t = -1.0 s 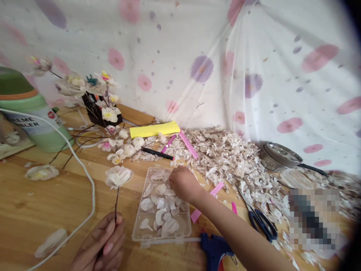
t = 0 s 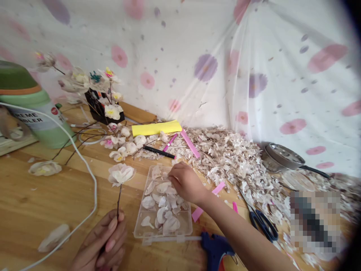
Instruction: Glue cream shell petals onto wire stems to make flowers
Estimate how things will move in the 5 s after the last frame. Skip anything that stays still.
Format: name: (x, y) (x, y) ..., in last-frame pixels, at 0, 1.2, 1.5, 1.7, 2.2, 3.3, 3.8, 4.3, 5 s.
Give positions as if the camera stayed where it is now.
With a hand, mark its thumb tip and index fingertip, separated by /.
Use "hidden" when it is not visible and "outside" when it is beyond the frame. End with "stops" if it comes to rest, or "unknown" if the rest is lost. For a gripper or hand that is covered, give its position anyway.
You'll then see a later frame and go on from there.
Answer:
cream shell flower on a wire stem: (121, 180) (123, 179) (123, 179) (123, 179) (134, 179) (183, 194) (177, 212) (167, 232) (240, 259)
blue hot glue gun: (215, 248) (215, 248) (215, 248) (215, 248) (215, 248) hidden hidden outside outside
right hand: (170, 176)/(169, 183) (172, 184)/(169, 188) (167, 188)/(165, 185) (166, 191)/(162, 188) (169, 198)/(165, 204) unknown

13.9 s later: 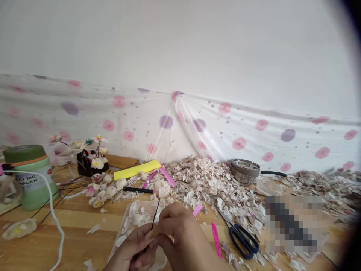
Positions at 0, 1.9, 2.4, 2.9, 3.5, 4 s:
cream shell flower on a wire stem: (161, 193) (165, 200) stops
left hand: (149, 233)/(152, 245) (160, 236)/(161, 256) unknown
right hand: (159, 239)/(146, 249) (171, 203)/(170, 206) (173, 206)/(172, 202) (174, 205)/(171, 211) (164, 210)/(174, 226) (168, 206)/(177, 223)

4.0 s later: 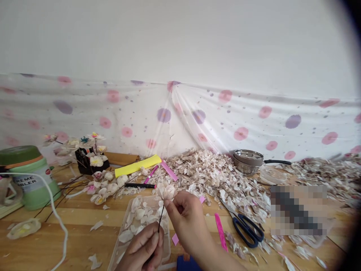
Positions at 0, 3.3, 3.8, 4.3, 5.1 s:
cream shell flower on a wire stem: (165, 196) (138, 185) (133, 180) (127, 170) (204, 165)
left hand: (157, 232)/(160, 249) (120, 188)/(125, 187) (121, 189)/(124, 188) (119, 187)/(118, 189) (198, 202)/(188, 215)

